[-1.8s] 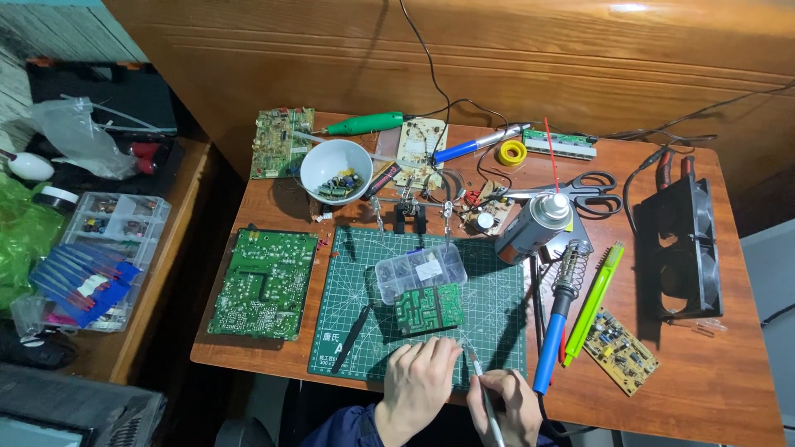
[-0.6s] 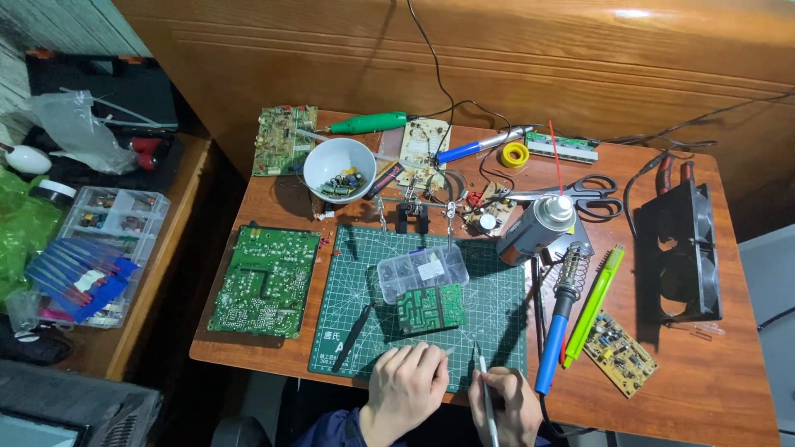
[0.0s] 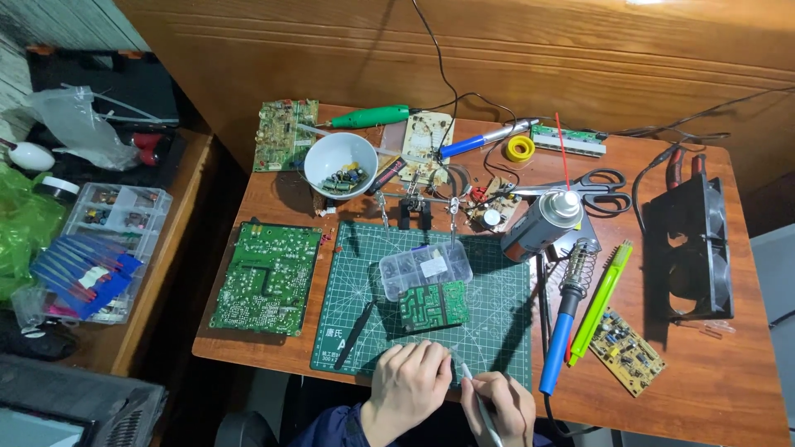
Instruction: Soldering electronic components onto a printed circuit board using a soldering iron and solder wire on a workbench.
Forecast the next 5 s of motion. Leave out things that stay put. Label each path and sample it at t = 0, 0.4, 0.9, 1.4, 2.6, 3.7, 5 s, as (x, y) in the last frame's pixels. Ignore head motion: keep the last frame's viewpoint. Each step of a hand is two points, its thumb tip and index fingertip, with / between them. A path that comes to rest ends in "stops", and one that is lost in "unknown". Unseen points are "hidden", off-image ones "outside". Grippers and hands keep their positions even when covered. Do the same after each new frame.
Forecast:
silver craft knife: (481, 405) (478, 404) (479, 402) (479, 402) (478, 397) (504, 404) (475, 400)
right hand: (467, 379)/(475, 396) (467, 378)/(478, 398) (467, 379)/(478, 399) (469, 378)/(480, 401) (465, 374)/(473, 388) (493, 375)/(500, 388) (462, 378)/(472, 400)

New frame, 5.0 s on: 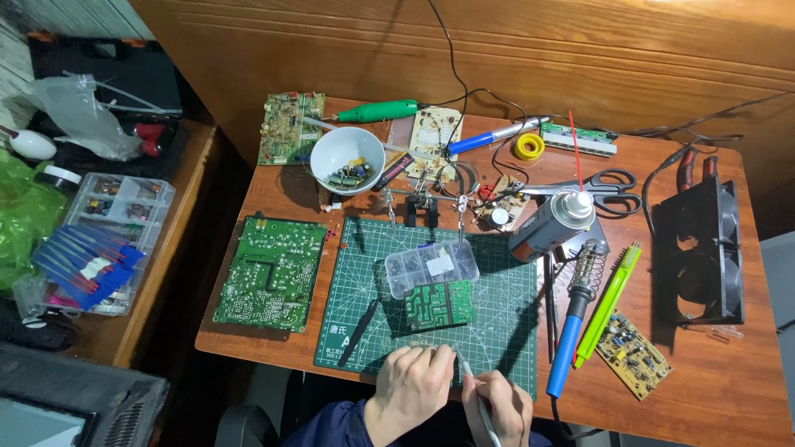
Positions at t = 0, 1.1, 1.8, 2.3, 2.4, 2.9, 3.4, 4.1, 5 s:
silver craft knife: (481, 401) (481, 399) (478, 397) (488, 399) (489, 396) (496, 398) (497, 405) (483, 408) (479, 407)
left hand: (453, 354)/(440, 371) (453, 353)/(440, 367) (452, 355)/(438, 373) (452, 353)/(440, 368) (453, 354)/(443, 366) (467, 350)/(456, 358) (458, 352)/(445, 362) stops
right hand: (468, 379)/(478, 401) (468, 378)/(478, 400) (462, 371)/(473, 393) (470, 374)/(482, 384) (475, 375)/(485, 382) (479, 375)/(491, 383) (486, 383)/(499, 396) (470, 380)/(477, 397) (468, 379)/(481, 402)

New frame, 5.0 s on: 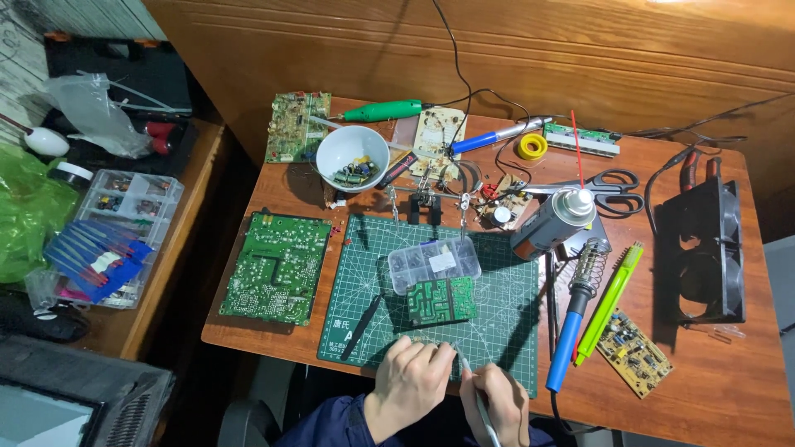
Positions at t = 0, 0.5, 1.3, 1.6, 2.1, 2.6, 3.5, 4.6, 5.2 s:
silver craft knife: (478, 400) (474, 391) (481, 397) (506, 394) (508, 394) (512, 395) (499, 399) (500, 399) (505, 391)
left hand: (452, 353)/(443, 358) (450, 352)/(444, 356) (453, 352)/(439, 366) (454, 353)/(443, 361) (448, 357)/(444, 348) (417, 350)/(418, 340) (404, 351)/(397, 339) (440, 349)/(443, 345) (438, 345)/(444, 346)
right hand: (468, 372)/(480, 396) (460, 366)/(472, 387) (467, 374)/(479, 390) (495, 370)/(499, 384) (497, 371)/(505, 374) (500, 373)/(509, 374) (487, 376)/(491, 371) (490, 378)/(483, 368) (497, 372)/(488, 370)

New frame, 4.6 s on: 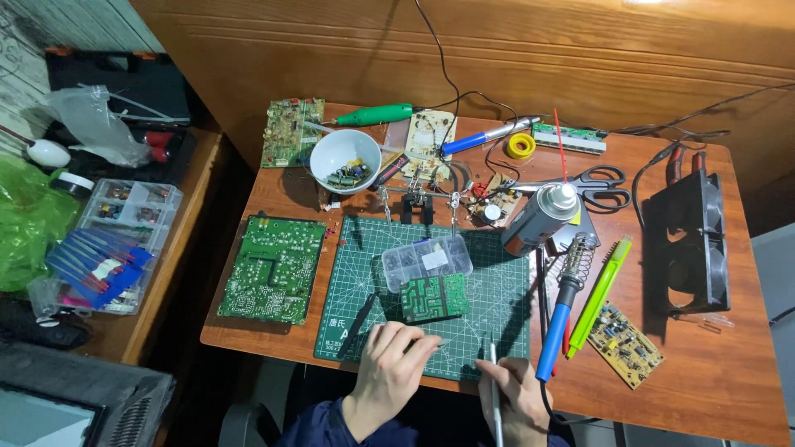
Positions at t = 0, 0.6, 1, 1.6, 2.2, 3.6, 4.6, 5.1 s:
silver craft knife: (496, 392) (500, 385) (498, 389) (501, 388) (481, 398) (471, 393) (465, 384) (467, 381)
left hand: (435, 344)/(437, 339) (432, 340)/(439, 341) (425, 342)/(442, 338) (424, 342)/(441, 341) (443, 343)/(437, 340) (447, 345)/(436, 353) (440, 347)/(438, 350) (437, 345)/(432, 360)
right hand: (485, 372)/(478, 363) (492, 367)/(483, 364) (483, 371)/(478, 365) (485, 375)/(483, 365) (467, 371)/(474, 385) (461, 374)/(472, 394) (452, 360)/(463, 382) (459, 369)/(466, 387)

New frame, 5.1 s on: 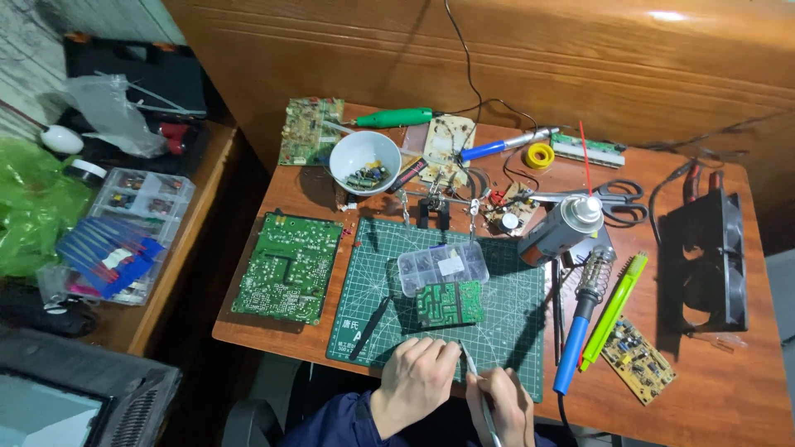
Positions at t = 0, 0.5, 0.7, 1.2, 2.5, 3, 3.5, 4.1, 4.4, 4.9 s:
silver craft knife: (479, 389) (478, 391) (481, 392) (488, 386) (502, 376) (502, 380) (501, 383) stops
black tweezers: (369, 328) (369, 328) (369, 328) (379, 321) (409, 343) stops
left hand: (450, 351)/(445, 367) (452, 356)/(443, 369) (437, 352)/(423, 361) (426, 335)/(407, 337) (454, 343)/(455, 327) (448, 344)/(458, 331) (445, 338)/(450, 333) stops
right hand: (472, 377)/(479, 395) (469, 372)/(480, 393) (472, 372)/(481, 394) (473, 376)/(484, 384) (487, 371)/(497, 372) (485, 373)/(494, 376) stops

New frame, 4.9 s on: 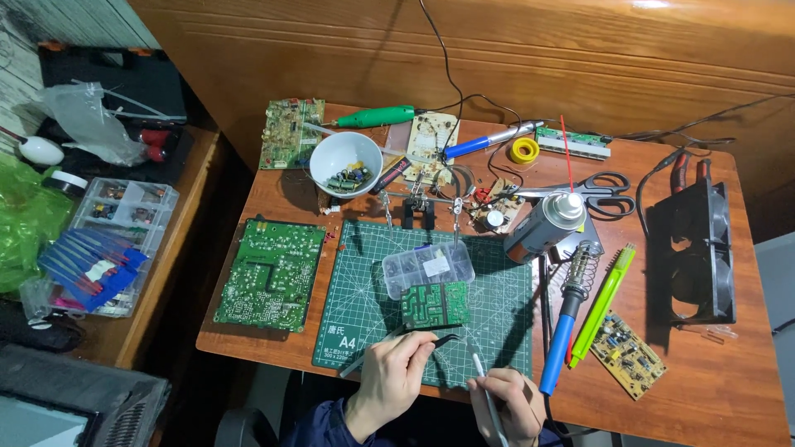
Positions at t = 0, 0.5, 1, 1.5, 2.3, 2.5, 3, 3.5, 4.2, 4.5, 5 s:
silver craft knife: (486, 391) (484, 391) (485, 388) (492, 393) (516, 348) (509, 339) (488, 322) stops
left hand: (429, 344)/(435, 340) (431, 344)/(435, 341) (430, 344)/(434, 341) (424, 342)/(428, 339) (423, 348)/(429, 343) (424, 349)/(430, 344) (427, 350)/(432, 345) (431, 352)/(435, 343) (440, 359)/(443, 352) (442, 360)/(443, 354) (435, 357)/(441, 348)
right hand: (469, 378)/(479, 383) (468, 377)/(477, 382) (472, 379)/(481, 386) (477, 376)/(486, 379) (492, 365)/(513, 335) (487, 359)/(510, 336) (451, 348)/(457, 338) (460, 350)/(466, 342) (461, 360)/(469, 358) (462, 365)/(473, 366) (479, 361)/(484, 367)

